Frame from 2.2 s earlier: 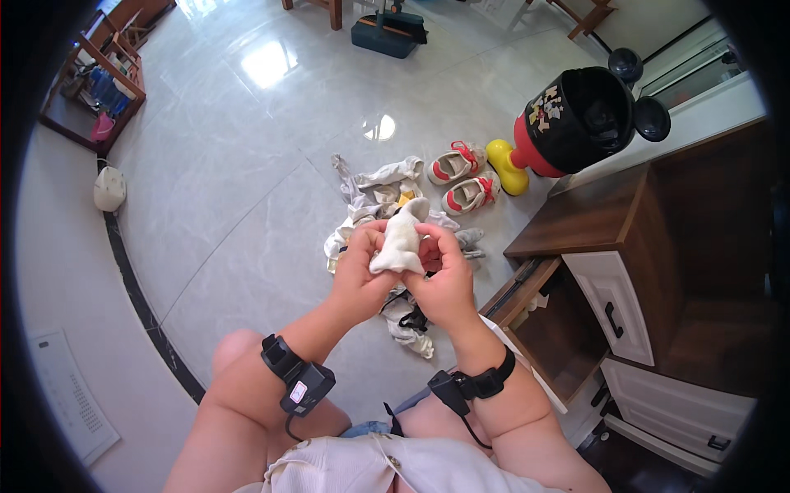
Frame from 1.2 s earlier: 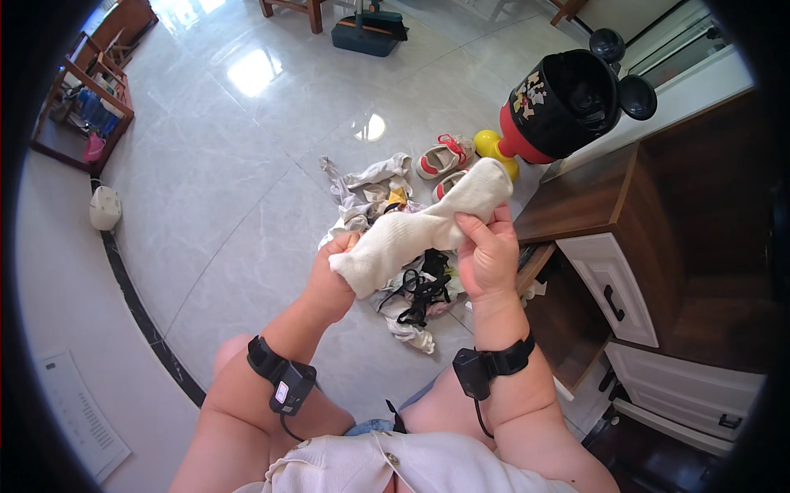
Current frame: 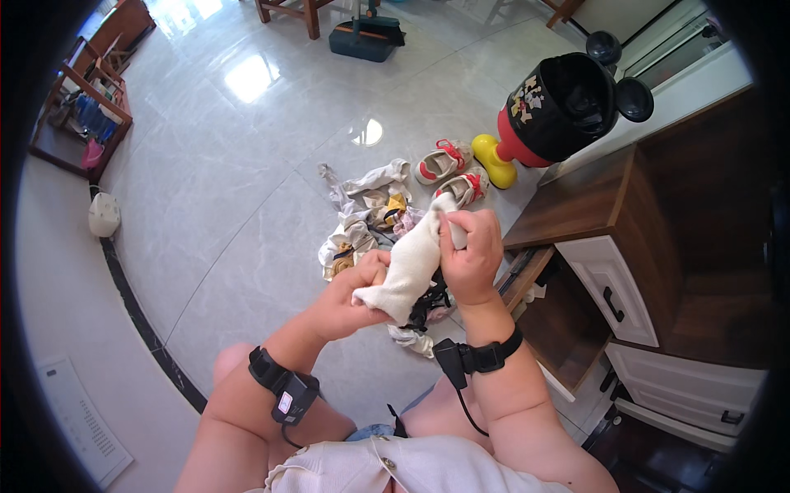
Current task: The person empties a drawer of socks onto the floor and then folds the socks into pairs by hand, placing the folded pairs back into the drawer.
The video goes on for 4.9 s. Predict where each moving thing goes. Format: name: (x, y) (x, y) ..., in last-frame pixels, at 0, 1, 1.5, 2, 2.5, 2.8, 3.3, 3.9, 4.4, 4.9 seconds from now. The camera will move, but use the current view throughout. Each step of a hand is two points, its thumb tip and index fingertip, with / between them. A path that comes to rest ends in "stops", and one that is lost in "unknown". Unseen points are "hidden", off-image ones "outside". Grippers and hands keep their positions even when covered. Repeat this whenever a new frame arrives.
thick white sock: (411, 263) (396, 247) (393, 251) (528, 299) (539, 285) (541, 288) hidden hidden (549, 293) (549, 293)
black shoelace: (427, 303) (427, 303) (427, 303) (427, 303) (427, 303) (427, 303) (427, 303) (382, 267) (266, 237) (193, 235)
pale pink sock: hidden hidden hidden hidden hidden hidden hidden hidden (317, 266) (368, 231)
left hand: (391, 318)/(381, 300) (390, 281)/(395, 237) (381, 270)/(385, 238) (490, 319)/(499, 294) (497, 344)/(501, 326) (496, 344)/(502, 329) (394, 267)/(395, 259) (334, 289)/(333, 266) (282, 247)/(295, 237) (279, 258)/(276, 247)
right hand: (445, 222)/(450, 212) (403, 261)/(403, 228) (392, 282)/(404, 225) (525, 321)/(534, 283) (541, 287)/(544, 278) (547, 296)/(555, 292) (472, 262)/(474, 246) (405, 259)/(396, 246) (318, 282)/(312, 240) (381, 239)/(368, 228)

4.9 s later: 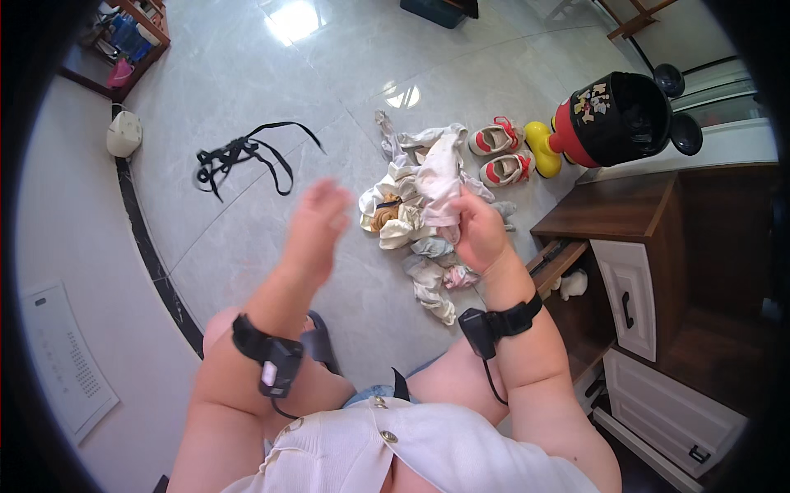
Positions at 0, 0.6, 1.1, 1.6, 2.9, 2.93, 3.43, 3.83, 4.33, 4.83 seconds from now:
black shoelace: (235, 155) (248, 168) stops
pale pink sock: (441, 182) (461, 190) (476, 189) (425, 175) (414, 186) (411, 187) (415, 190) (447, 203) (460, 210) (460, 223)
left hand: (340, 192)/(334, 181) (439, 215)/(431, 205) (488, 275)/(478, 262) (440, 178)/(440, 174) (434, 185)/(438, 183) (433, 183)/(436, 181) (433, 185)/(431, 179) (453, 220)/(455, 208) (447, 224)/(458, 200) (445, 218)/(452, 217)
right hand: (455, 193)/(440, 180) (467, 220)/(464, 202) (481, 212)/(504, 217) (471, 245)/(483, 239) (464, 232)/(476, 224) (467, 233)/(478, 225) (475, 233)/(478, 215) (452, 254)/(456, 244) (467, 226)/(456, 217) (466, 228)/(460, 223)

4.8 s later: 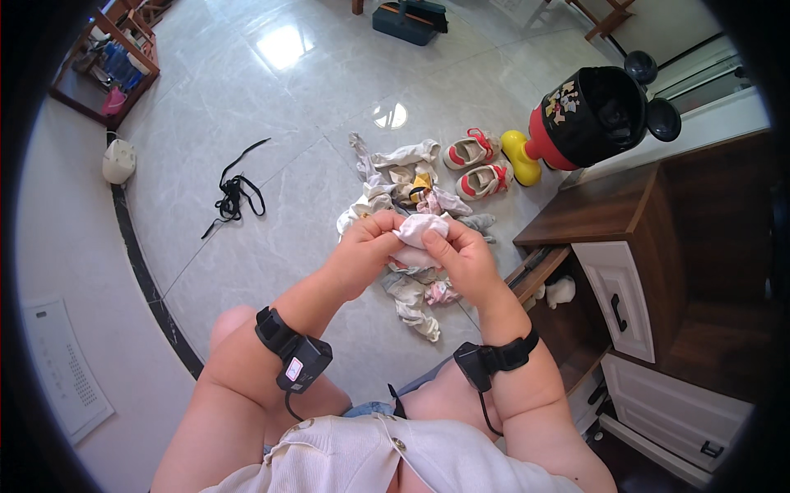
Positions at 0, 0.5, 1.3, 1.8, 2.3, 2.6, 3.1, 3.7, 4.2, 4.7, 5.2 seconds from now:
pale pink sock: (420, 237) (421, 236) (423, 233) (431, 242) (416, 256) (418, 252) (418, 240) (430, 235) (585, 297) (540, 276) (551, 281)
left hand: (405, 232)/(412, 231) (412, 240)/(408, 223) (405, 260)/(405, 233) (410, 281)/(411, 264) (404, 233)/(418, 225) (396, 239)/(410, 243) (408, 241)/(425, 221) (411, 233)/(417, 217) (522, 315)/(527, 293) (497, 340)/(512, 322) (496, 340)/(511, 325)
right hand: (424, 241)/(419, 236) (419, 242)/(413, 230) (441, 241)/(443, 227) (433, 233)/(440, 219) (427, 247)/(426, 223) (429, 241)/(416, 224) (426, 240)/(421, 212) (436, 249)/(426, 220) (564, 304)/(571, 293) (527, 284)/(531, 278) (550, 296)/(567, 286)

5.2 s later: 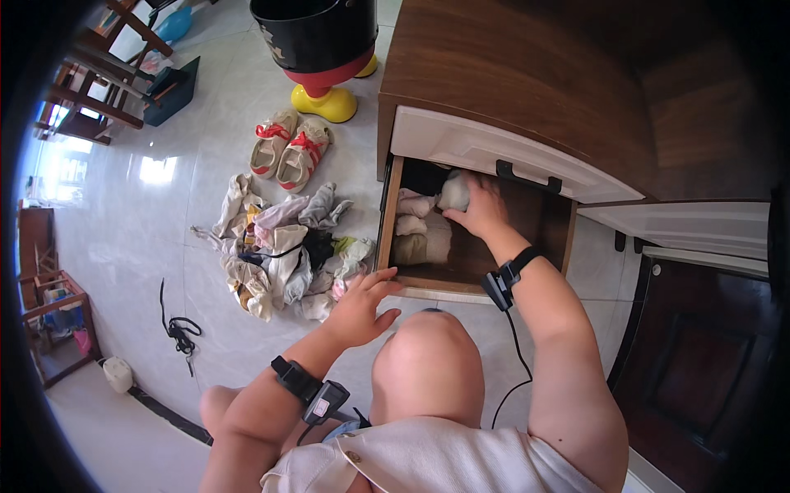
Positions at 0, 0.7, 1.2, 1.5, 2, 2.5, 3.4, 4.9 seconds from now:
thick white sock: (454, 194) (420, 250) (403, 255) stops
long cream sock: (285, 253) (285, 253) (285, 253) (285, 253) (285, 253) (285, 253) (204, 284) (235, 294)
left hand: (394, 315)/(399, 288) (383, 317)/(390, 291) (386, 326)/(392, 299) (384, 326)/(390, 299) (370, 331)/(371, 305) (299, 323)/(293, 302) (195, 331)/(192, 296) (199, 321)/(190, 310)
right hand: (450, 205)/(463, 179) (426, 270)/(416, 236) (417, 266)/(403, 244) (426, 263)/(405, 234) (429, 238)/(438, 185) (326, 224)/(320, 205) (199, 346)/(191, 329) (220, 283)/(200, 261)

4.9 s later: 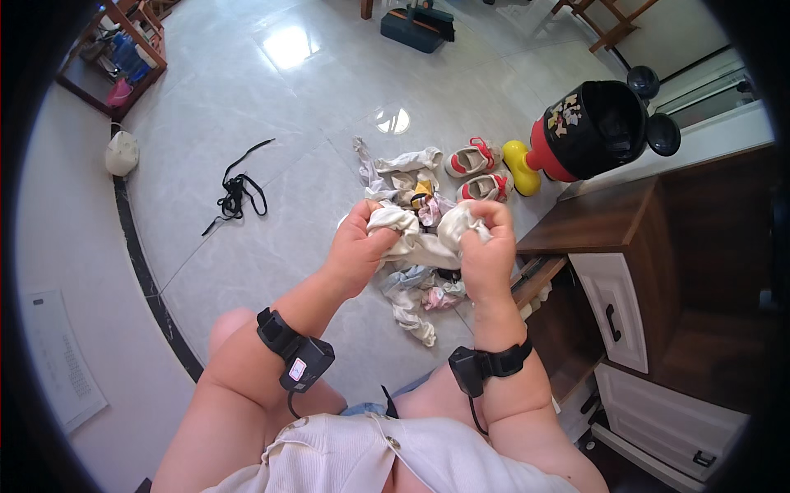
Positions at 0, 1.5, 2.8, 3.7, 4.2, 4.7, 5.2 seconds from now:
long cream sock: (423, 240) (397, 265) (430, 208) (450, 236) (425, 243) (413, 238) (412, 235)
left hand: (401, 234)/(397, 215) (391, 231)/(387, 227) (335, 178)/(349, 186) (382, 199)/(367, 205) (423, 250)/(429, 230) (386, 238)/(397, 231) (404, 244)/(403, 232)
right hand: (459, 230)/(463, 202) (402, 283)/(397, 268) (536, 201)/(522, 199) (489, 215)/(490, 192) (430, 234)/(430, 221) (428, 234)/(433, 224) (430, 232)/(431, 212)

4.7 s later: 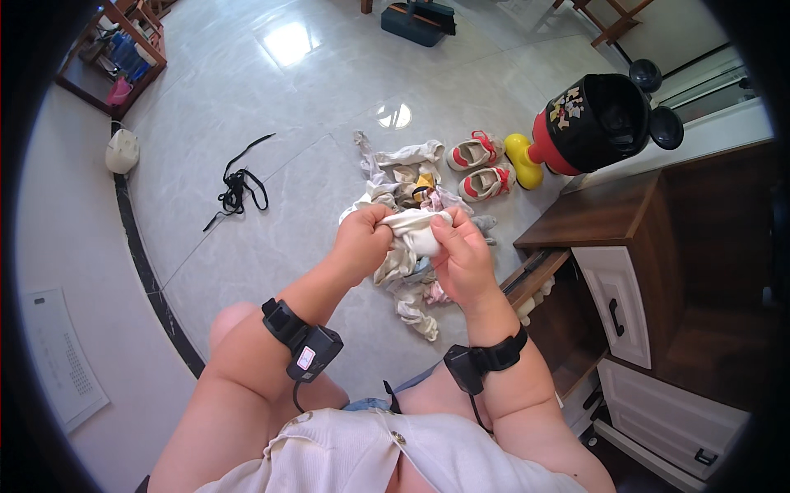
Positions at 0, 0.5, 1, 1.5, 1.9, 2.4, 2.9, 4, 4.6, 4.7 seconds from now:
long cream sock: (413, 230) (413, 227) (408, 205) (399, 241) (425, 263) (400, 225) (406, 227) (336, 201) (373, 273) (380, 291)
beige sock: (395, 264) (395, 264) (395, 264) (395, 264) (395, 264) (395, 264) (395, 264) (395, 264) (419, 222) (433, 228)
left hand: (386, 231)/(398, 223) (405, 237)/(404, 224) (403, 242)/(412, 229) (394, 228)/(382, 211) (413, 280)/(439, 248) (416, 236)/(422, 222) (413, 253)/(430, 232) (308, 177)/(328, 191) (403, 249)/(403, 226) (409, 265)/(410, 253)
right hand: (428, 226)/(434, 216) (431, 225)/(431, 204) (420, 226)/(437, 227) (400, 248)/(399, 229) (412, 211)/(407, 212) (439, 213)/(430, 220) (455, 198)/(445, 206) (407, 237)/(409, 229) (444, 207)/(433, 179) (462, 198)/(456, 169)

